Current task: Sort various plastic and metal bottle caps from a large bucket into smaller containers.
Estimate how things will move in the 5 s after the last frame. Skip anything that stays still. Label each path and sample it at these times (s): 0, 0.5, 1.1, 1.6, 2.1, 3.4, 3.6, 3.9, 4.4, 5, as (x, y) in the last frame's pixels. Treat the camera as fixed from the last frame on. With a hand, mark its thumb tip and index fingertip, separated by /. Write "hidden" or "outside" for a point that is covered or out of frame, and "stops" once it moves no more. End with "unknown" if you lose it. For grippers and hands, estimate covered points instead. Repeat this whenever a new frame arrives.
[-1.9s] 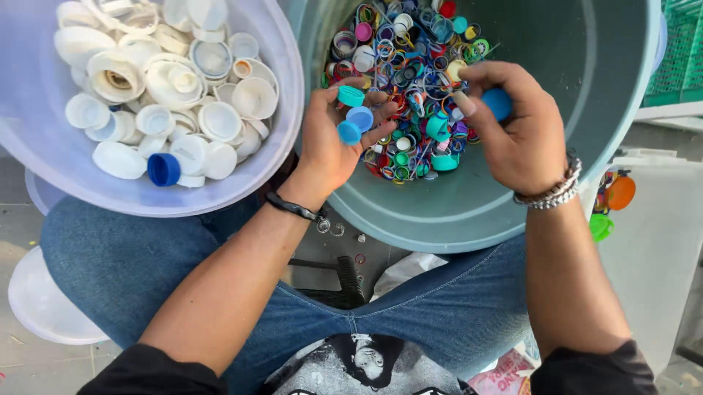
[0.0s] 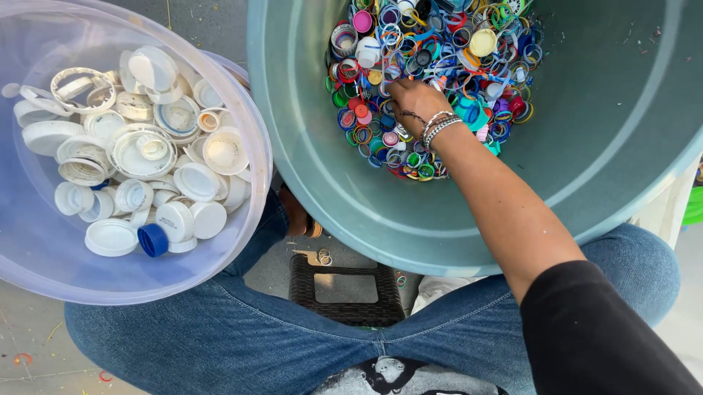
white cap with colored rings: hidden (382, 123) (385, 179) (379, 173) (381, 178) (250, 215) hidden hidden hidden hidden
left hand: outside/(109, 359) (261, 323)/(245, 297) (386, 195)/(391, 171) (380, 188)/(393, 161) (381, 186)/(392, 163) (290, 242)/(312, 219) (157, 288)/(133, 242) (416, 339)/(408, 320) (395, 206)/(391, 202) (402, 212)/(401, 211)
right hand: (394, 107)/(387, 91) (388, 121)/(386, 113) (407, 191)/(404, 175) (411, 194)/(395, 175) (412, 194)/(398, 172) (452, 121)/(457, 82) (430, 133)/(431, 111) (390, 152)/(376, 140) (393, 131)/(381, 122) (390, 125)/(389, 130)

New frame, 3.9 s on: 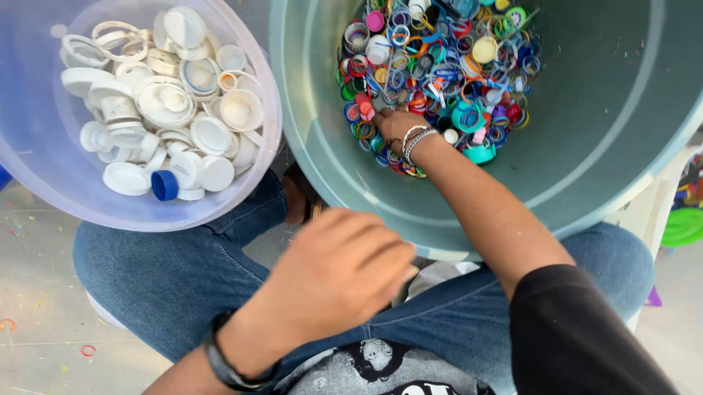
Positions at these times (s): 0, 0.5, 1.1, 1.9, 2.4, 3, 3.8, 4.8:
left hand: (403, 272)/(398, 252) (392, 178)/(389, 175) (399, 188)/(398, 188) (411, 229)/(383, 208) (396, 205)/(384, 197) (399, 203)/(398, 181) (408, 202)/(405, 186) (407, 201)/(400, 191)
right hand: (392, 139)/(379, 127) (396, 123)/(385, 114) (394, 114)/(392, 120) (398, 154)/(394, 147) (392, 153)/(395, 144) (445, 89)/(437, 65) (480, 71)/(488, 39) (487, 93)/(480, 61)

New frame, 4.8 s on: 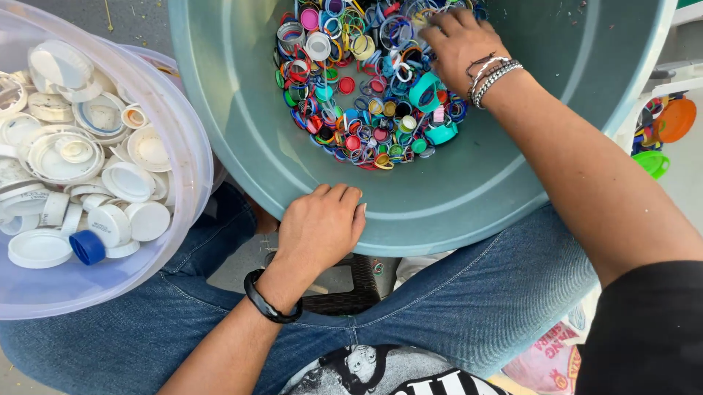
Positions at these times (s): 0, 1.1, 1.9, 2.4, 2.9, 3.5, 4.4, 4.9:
left hand: (361, 210)/(352, 200) (361, 208)/(351, 200) (361, 207)/(346, 210) (359, 207)/(345, 209) (359, 207)/(345, 206) (343, 180)/(339, 162) (332, 182)/(329, 167) (335, 184)/(330, 171)
right hand: (433, 72)/(419, 39) (391, 91)/(375, 79) (407, 83)/(396, 68) (365, 126)/(357, 119) (366, 142)/(358, 129) (366, 152)/(369, 151) (396, 130)/(376, 117) (382, 152)/(375, 144)

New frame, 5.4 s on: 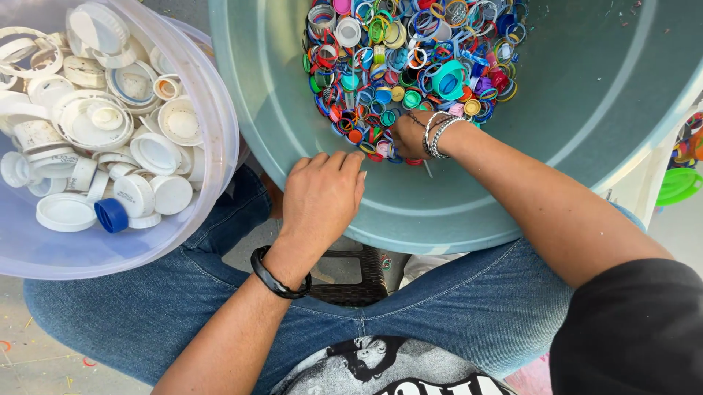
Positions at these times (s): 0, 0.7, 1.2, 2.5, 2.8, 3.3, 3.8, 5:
white bottle cap: hidden hidden (398, 22) (355, 172) (353, 172) (350, 173) (347, 175) (348, 197)
left hand: (362, 178)/(356, 160) (363, 172)/(356, 158) (363, 163)/(354, 128) (376, 167)/(359, 153) (369, 163)/(364, 151) (366, 162)/(369, 141) (379, 172)/(369, 134) (380, 180)/(376, 152)
right hand: (406, 148)/(407, 143) outside (412, 27)/(414, 15) (435, 135)/(427, 125) (427, 120)/(429, 114) (414, 130)/(404, 123) (401, 124)/(396, 132) (374, 161)/(365, 150)

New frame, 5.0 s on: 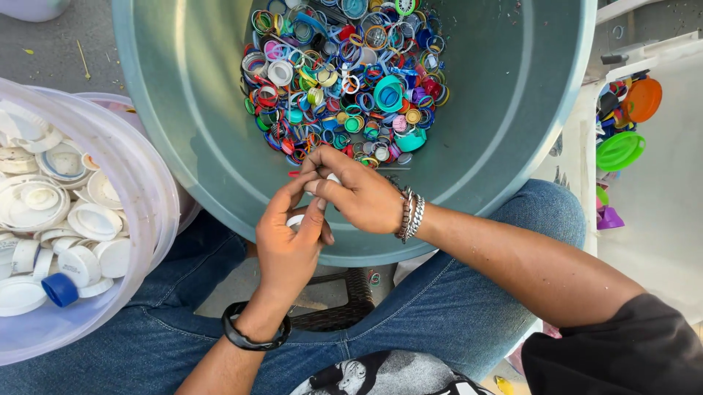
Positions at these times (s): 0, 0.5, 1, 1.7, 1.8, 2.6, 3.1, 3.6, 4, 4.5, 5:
white bottle cap: (295, 222) (275, 215) (252, 208) (239, 196) (242, 195) (245, 197) (251, 197) (253, 197) (254, 193) (253, 190) (262, 192)
left hand: (323, 201)/(316, 175) (265, 168)/(258, 154) (271, 178)/(251, 156) (258, 167)/(252, 164) (261, 167)/(254, 163) (264, 170)/(261, 168) (269, 172)/(265, 171) (272, 171)/(268, 171) (275, 169)/(271, 167) (274, 166)/(271, 163) (283, 167)/(277, 165)
right hand: (311, 185)/(305, 175) (320, 165)/(316, 156) (310, 161)/(311, 154) (310, 152)/(305, 145) (308, 157)/(306, 143) (313, 163)/(312, 153) (321, 162)/(321, 153) (316, 171)/(310, 159) (307, 172)/(309, 162) (294, 176)/(298, 171) (435, 69)/(439, 64)

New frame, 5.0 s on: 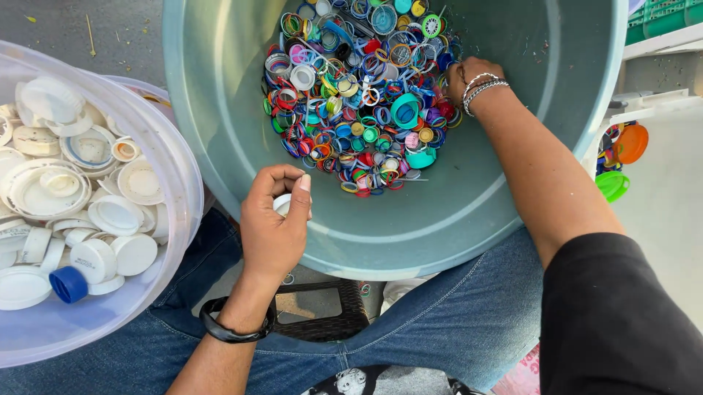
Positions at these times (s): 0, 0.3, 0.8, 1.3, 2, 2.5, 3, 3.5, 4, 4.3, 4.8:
white bottle cap: (283, 204) (287, 201) (323, 213) (317, 217) (313, 215) (320, 222) (331, 228) (320, 225) (330, 240) (336, 242) (320, 229)
small white cap: hidden hidden (401, 133) (388, 172) (375, 105) (405, 163) (433, 154) (447, 153) (389, 204) (411, 219) (399, 208)
yellow plastic ring: hidden hidden (368, 153) (364, 183) hidden hidden hidden hidden hidden hidden hidden
white plastic ring: hidden hidden hidden hidden (359, 96) (369, 168) (391, 183) (413, 167) (362, 224) (391, 244) (373, 232)
pale blue plastic ring: hidden hidden hidden hidden hidden (360, 180) (363, 204) (392, 156) (357, 222) (364, 239) (345, 242)
left hand: (308, 180)/(300, 177) (311, 176)/(305, 174) (354, 204)/(341, 177) (337, 206)/(329, 192) (311, 188)/(327, 194) (321, 194)/(335, 193) (358, 217)/(352, 214) (347, 211)/(337, 209) (366, 234)/(358, 225) (369, 248)/(361, 239) (355, 234)/(333, 200)
right hand: (451, 86)/(454, 81) (453, 86)/(454, 81) (376, 150)/(376, 160) (369, 187)/(371, 188) (364, 109)/(369, 105) (378, 169)/(383, 161) (399, 164)/(402, 157) (416, 173)/(423, 174) (366, 212)/(372, 212) (392, 239)/(400, 241) (380, 232)/(385, 228)

